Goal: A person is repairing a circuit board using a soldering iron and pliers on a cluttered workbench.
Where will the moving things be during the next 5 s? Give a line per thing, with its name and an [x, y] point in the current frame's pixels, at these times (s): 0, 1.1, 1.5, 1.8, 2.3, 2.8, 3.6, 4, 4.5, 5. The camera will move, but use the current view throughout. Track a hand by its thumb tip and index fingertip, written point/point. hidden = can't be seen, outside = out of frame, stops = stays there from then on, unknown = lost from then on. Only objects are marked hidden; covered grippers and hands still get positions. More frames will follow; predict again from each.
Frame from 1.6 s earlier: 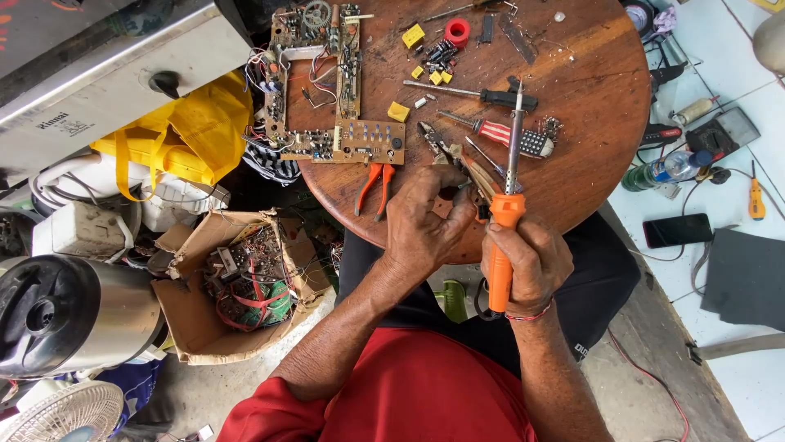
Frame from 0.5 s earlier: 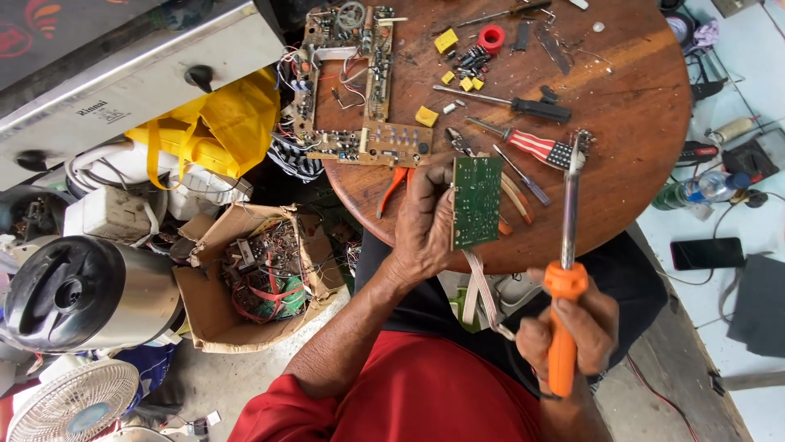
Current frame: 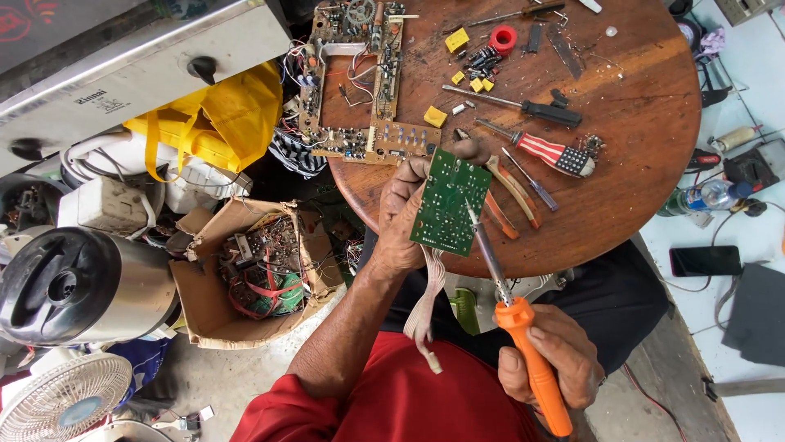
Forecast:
orange-handled soldering iron: [513, 313] [503, 310] [498, 308] [495, 306] [505, 304] [509, 307] [500, 314] [496, 312] [493, 310] [498, 314]
small green and brown circuit board with ribbon cable: [451, 203] [434, 210] [436, 212] [437, 212] [440, 214] [440, 214] [440, 217] [442, 216] stops
left hand: [435, 183]/[443, 183] [434, 184]/[436, 180] [440, 188]/[444, 181] [443, 194]/[441, 180] [433, 178]/[444, 176] [442, 192]/[444, 179] [448, 198]/[446, 188] [446, 197]/[444, 191] [430, 197]/[439, 187] [433, 189]/[443, 187]
right hand: [510, 350]/[539, 331] [506, 348]/[570, 352] [497, 345]/[520, 325] [494, 343]/[527, 328] [508, 338]/[527, 318] [514, 346]/[542, 321] [500, 348]/[520, 328] [494, 345]/[512, 328] [493, 342]/[508, 326] [494, 350]/[516, 329]

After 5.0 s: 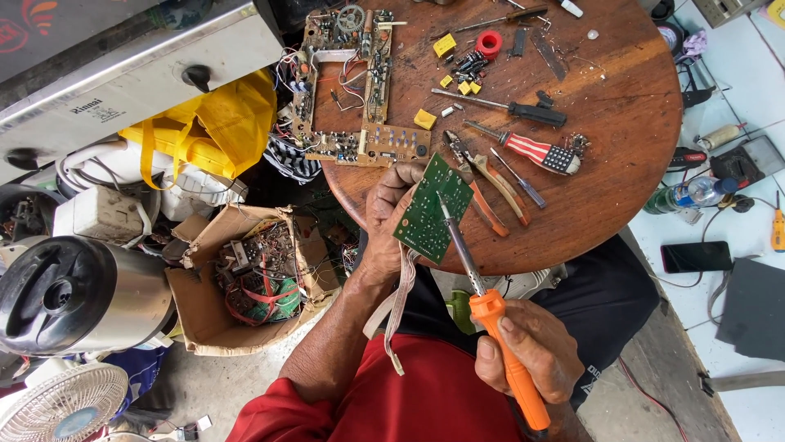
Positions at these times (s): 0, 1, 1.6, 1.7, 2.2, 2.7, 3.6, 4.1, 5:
orange-handled soldering iron: [487, 307] [479, 308] [480, 312] [478, 312] [481, 310] [482, 310] [486, 307] [488, 309] [536, 213]
small green and brown circuit board with ribbon cable: [433, 209] [437, 210] [434, 213] [435, 213] [436, 213] [436, 213] [437, 212] [442, 217] [486, 195]
left hand: [420, 186]/[431, 185] [415, 199]/[419, 194] [412, 208]/[414, 200] [411, 205]/[413, 200] [414, 204]/[416, 200] [414, 202]/[416, 200] [416, 199]/[419, 191] [413, 202]/[418, 193] [470, 185]/[461, 178]
right hand: [484, 342]/[504, 321] [478, 343]/[497, 327] [481, 348]/[501, 330] [477, 347]/[496, 328] [479, 344]/[497, 326] [481, 345]/[498, 325] [486, 342]/[506, 325] [486, 346]/[507, 323] [489, 239]/[527, 228]

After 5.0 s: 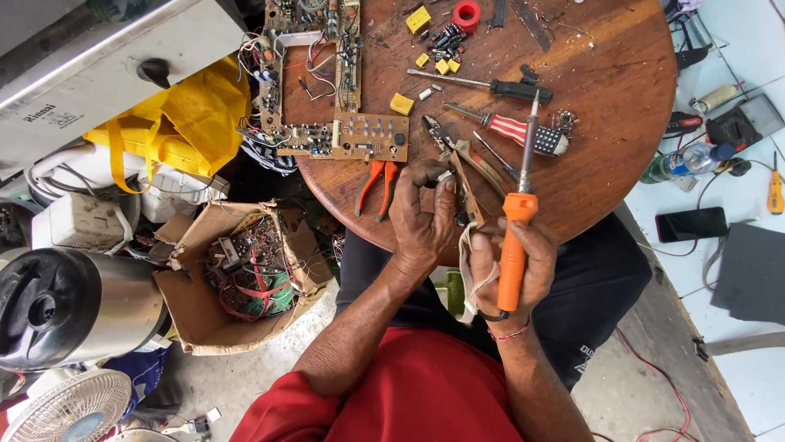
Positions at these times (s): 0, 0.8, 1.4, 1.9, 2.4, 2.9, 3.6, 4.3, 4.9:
orange-handled soldering iron: [520, 206] [577, 201] [608, 197] [612, 212] [614, 224] [616, 238] [605, 239] [610, 249] [606, 251]
small green and brown circuit board with ribbon cable: [467, 189] [510, 187] [527, 200] [516, 204] [517, 225] [509, 229] [512, 242] [512, 237] [506, 242]
left hand: [450, 179]/[440, 172] [428, 40]/[440, 41] [488, 227]/[483, 159] [517, 228]/[481, 161] [510, 250]/[482, 192] [498, 245]/[468, 190] [502, 257]/[479, 212] [494, 248]/[470, 206] [472, 233]/[473, 208]
right hand: [473, 236]/[511, 222] [548, 229]/[578, 220] [587, 240]/[620, 219] [577, 252]/[623, 235] [566, 265]/[623, 248] [552, 275]/[620, 266] [556, 268]/[609, 266] [556, 273]/[611, 277] [555, 275]/[605, 279]

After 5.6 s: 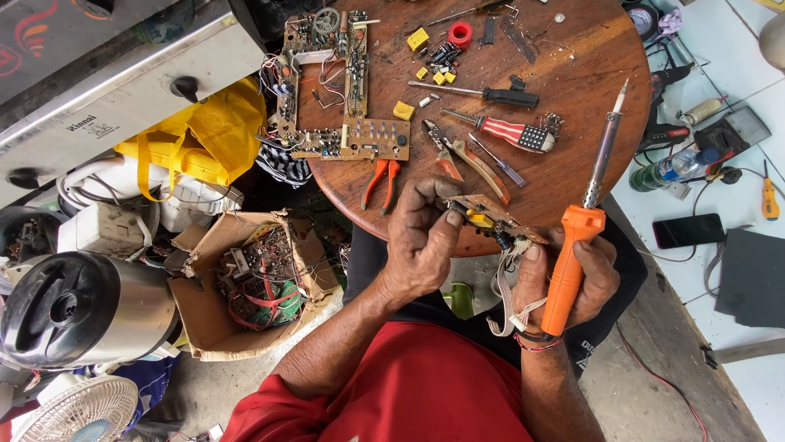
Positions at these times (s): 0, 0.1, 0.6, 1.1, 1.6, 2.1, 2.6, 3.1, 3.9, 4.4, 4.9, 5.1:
orange-handled soldering iron: [583, 220] [580, 220] [564, 219] [559, 223] [561, 237] [514, 272] [540, 262] [581, 220] [564, 213] [570, 217] [566, 219] [565, 223]
small green and brown circuit board with ribbon cable: [493, 219] [491, 218] [483, 217] [479, 219] [480, 219] [472, 218] [483, 213] [497, 205] [493, 211] [493, 208] [489, 205] [486, 208]
left hand: [454, 214]/[456, 193] [454, 208]/[455, 190] [448, 210]/[445, 192] [449, 210]/[443, 188] [443, 214]/[436, 172] [453, 190]/[463, 166] [453, 200]/[461, 170] [473, 206]/[457, 175] [490, 227]/[458, 192] [497, 226]/[457, 182] [491, 222]/[447, 180] [478, 226]/[436, 184]
right hand: [544, 248]/[585, 245] [543, 248]/[584, 247] [531, 245]/[568, 240] [526, 248]/[562, 245] [524, 257]/[562, 259] [491, 274]/[498, 298] [498, 265]/[532, 288] [536, 245]/[586, 245] [534, 239]/[570, 237] [539, 242]/[579, 241] [533, 246]/[577, 242] [530, 249]/[574, 245]

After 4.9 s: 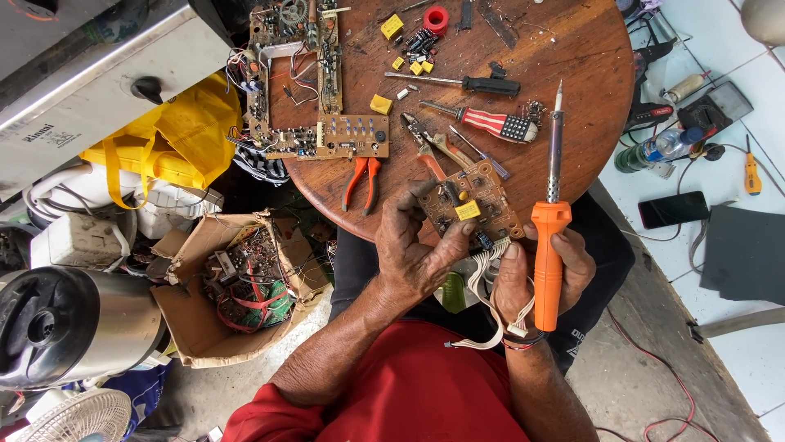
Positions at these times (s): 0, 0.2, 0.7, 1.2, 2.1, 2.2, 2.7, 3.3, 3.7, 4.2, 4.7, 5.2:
orange-handled soldering iron: [551, 215] [550, 220] [537, 220] [553, 205] [541, 231] [542, 229] [547, 220] [542, 212] [536, 203] [515, 240] [490, 260] [472, 287]
small green and brown circuit board with ribbon cable: [471, 205] [468, 208] [467, 201] [477, 196] [482, 230] [481, 225] [484, 220] [475, 211] [473, 199] [458, 210] [410, 186] [381, 178]
left hand: [473, 223]/[426, 181] [460, 228]/[415, 185] [416, 196]/[431, 171] [472, 238]/[433, 165] [479, 253]/[451, 194] [483, 248]/[445, 190] [492, 241]/[471, 227] [476, 222]/[463, 214] [476, 214]/[467, 206] [472, 238]/[465, 232] [412, 207]/[426, 208] [383, 203]/[393, 191]
right hand: [518, 244]/[563, 239] [515, 248]/[559, 243] [503, 243]/[539, 241] [514, 233]/[560, 225] [502, 256]/[549, 256] [505, 252]/[550, 255] [510, 243]/[551, 247] [504, 228]/[545, 233] [501, 223]/[539, 223] [484, 249]/[508, 263] [455, 291]/[484, 285] [476, 320]/[481, 308]

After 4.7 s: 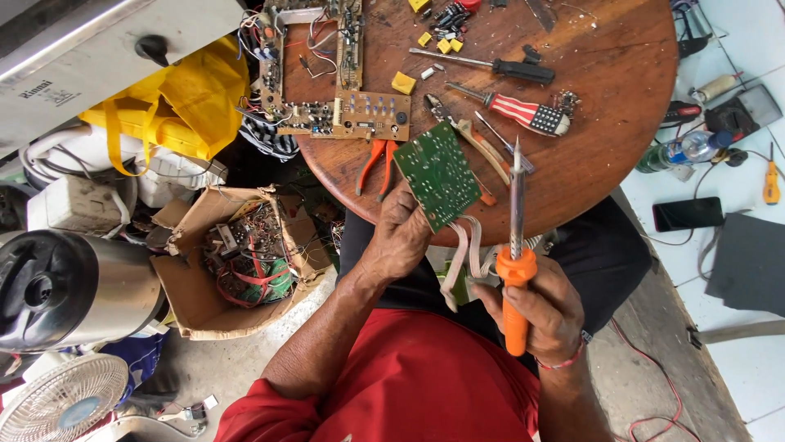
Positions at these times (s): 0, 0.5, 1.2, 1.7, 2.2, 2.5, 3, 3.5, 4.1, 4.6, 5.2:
orange-handled soldering iron: [516, 262] [492, 287] [488, 279] [492, 279] [483, 296] [483, 296] [479, 297] [476, 298] stops
small green and brown circuit board with ribbon cable: [437, 177] [405, 165] [415, 164] [404, 158] [393, 169] [397, 173] [402, 174] [403, 176] [405, 174] [402, 183] [406, 187]
left hand: [438, 200]/[452, 201] [406, 193]/[417, 180] [419, 183]/[433, 191] [408, 187]/[423, 181] [397, 199]/[417, 172] [396, 200]/[416, 172] [401, 205]/[420, 175] [404, 209]/[422, 177] [402, 215]/[412, 162] [405, 216]/[415, 194] [407, 216]/[417, 194]
right hand: [475, 290]/[509, 287] [494, 320]/[502, 310] [488, 315]/[506, 294] [490, 320]/[511, 294] [490, 341]/[544, 330] [486, 339]/[513, 315] [480, 337]/[501, 312] [476, 337]/[493, 314] [473, 337]/[490, 313] [472, 339]/[491, 314] [482, 340]/[534, 340]

